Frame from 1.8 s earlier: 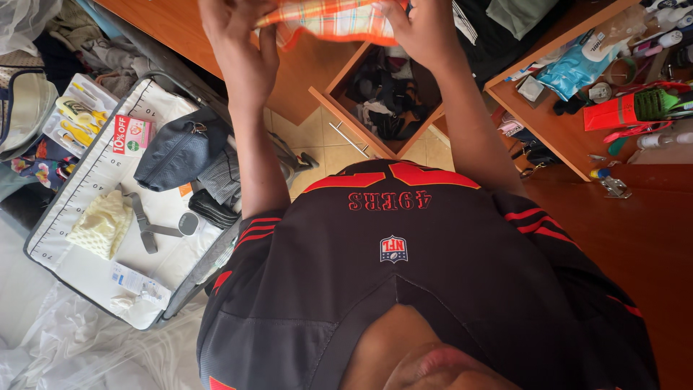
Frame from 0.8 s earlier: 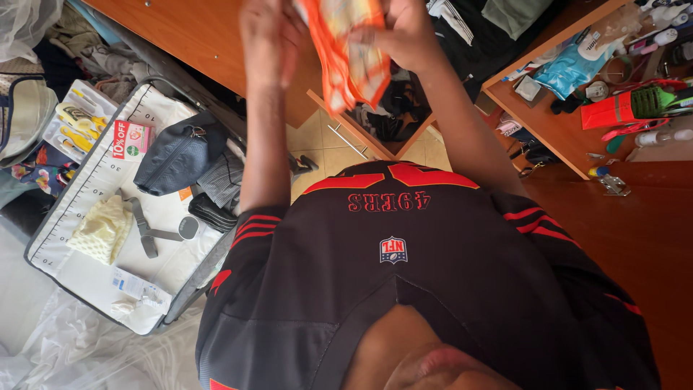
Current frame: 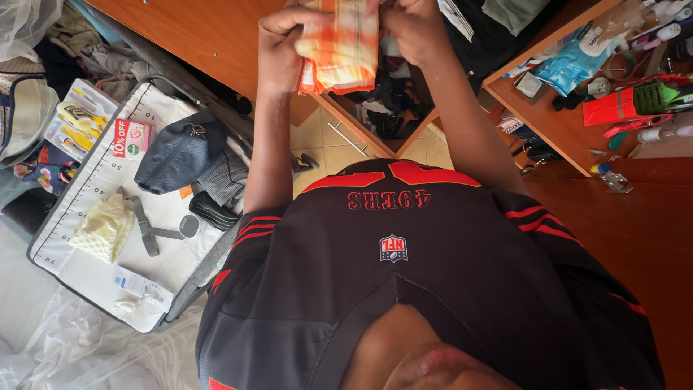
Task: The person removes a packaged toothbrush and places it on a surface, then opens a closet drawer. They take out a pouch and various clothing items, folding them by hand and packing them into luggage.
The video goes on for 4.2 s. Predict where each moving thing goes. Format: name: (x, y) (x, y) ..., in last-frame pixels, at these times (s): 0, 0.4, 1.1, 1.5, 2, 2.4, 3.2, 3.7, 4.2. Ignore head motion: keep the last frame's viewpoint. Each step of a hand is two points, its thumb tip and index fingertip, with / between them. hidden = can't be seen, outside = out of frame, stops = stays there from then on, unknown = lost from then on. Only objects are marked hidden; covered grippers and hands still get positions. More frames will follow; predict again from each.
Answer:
orange plaid cloth: (339, 49) (340, 35) (348, 29) (349, 35) (353, 29) (360, 38) (345, 64) hidden hidden
left hand: (319, 29)/(325, 17) (300, 19)/(318, 29) (341, 28)/(337, 9) (326, 34)/(335, 38) (354, 33)/(345, 9) (353, 34)/(349, 18) (337, 56)/(333, 44) (342, 74)/(337, 65) (373, 96)/(363, 82)
right hand: (374, 14)/(372, 12) (366, 19)/(361, 14) (367, 24)/(365, 12) (378, 34)/(369, 30) (391, 25)/(372, 21) (378, 53)/(377, 43) (389, 82)/(387, 69) (396, 113)/(397, 104) (427, 126)/(428, 118)

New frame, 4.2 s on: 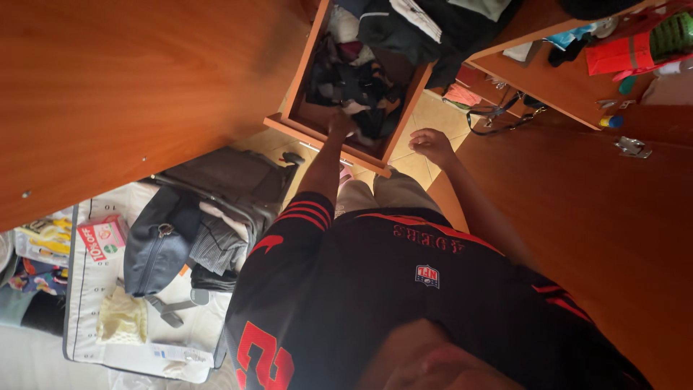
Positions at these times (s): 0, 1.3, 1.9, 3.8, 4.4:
white sock with dark print: hidden hidden (374, 67) (393, 70) (435, 89)
left hand: (351, 121)/(338, 108) (368, 119)/(348, 111) (357, 107)/(359, 95) (352, 91)/(346, 99) (352, 120)/(347, 114)
right hand: (413, 147)/(412, 138) (407, 150)/(408, 142) (386, 117)/(378, 126) unknown

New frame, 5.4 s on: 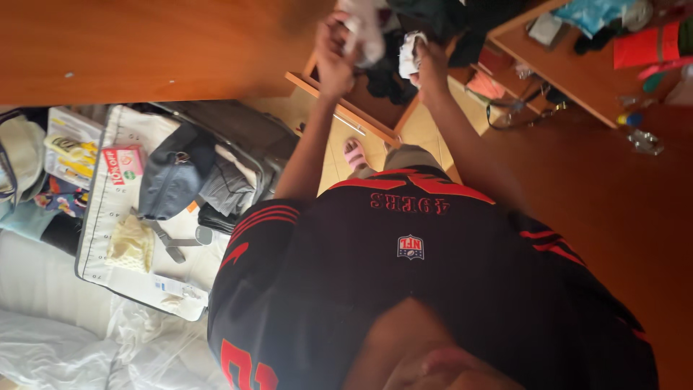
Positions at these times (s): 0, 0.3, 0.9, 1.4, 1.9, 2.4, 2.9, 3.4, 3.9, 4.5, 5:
white sock with dark print: (410, 54) (319, 86) (345, 61) (344, 69) (344, 74) (344, 79) hidden hidden hidden hidden hidden
grey and white striped sock: (366, 29) (364, 49) (380, 60) (369, 55) (371, 73) (376, 60) (349, 72) (346, 74) (350, 64) (354, 63) (367, 67)
left hand: (362, 46)/(351, 34) (370, 73)/(358, 72) (363, 93)/(369, 72) (366, 90)/(363, 76) (372, 61)/(372, 56) (361, 56)/(369, 51) (361, 54)/(369, 47) (357, 52)/(365, 41) (354, 53)/(362, 40) (356, 55)/(365, 38) (366, 61)/(374, 43)
right hand: (421, 40)/(418, 46) (380, 53)/(375, 53) (372, 51)/(369, 50) (367, 61)/(364, 53) (361, 79)/(355, 70) (344, 93)/(340, 90) (328, 134)/(330, 131) (321, 144)/(328, 143) (381, 38)/(381, 33) (400, 23)/(407, 19) (399, 16)/(376, 27)

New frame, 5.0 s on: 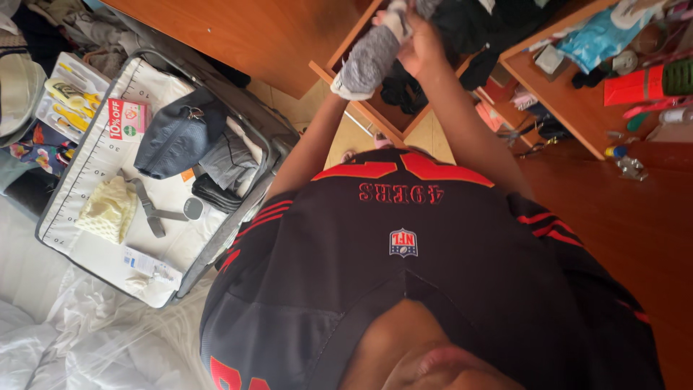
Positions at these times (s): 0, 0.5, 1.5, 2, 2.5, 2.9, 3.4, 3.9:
grey and white striped sock: (370, 56) (313, 71) (193, 103) (170, 199) (181, 180) stops
dark sock: hidden hidden hidden hidden hidden (383, 35) (386, 15) (382, 5)
left hand: (372, 49)/(380, 34) (337, 46)/(346, 39) (203, 132)/(181, 132) (179, 201)/(167, 219) (340, 70)/(344, 60) (379, 59)/(384, 52) (371, 21)/(372, 10) outside

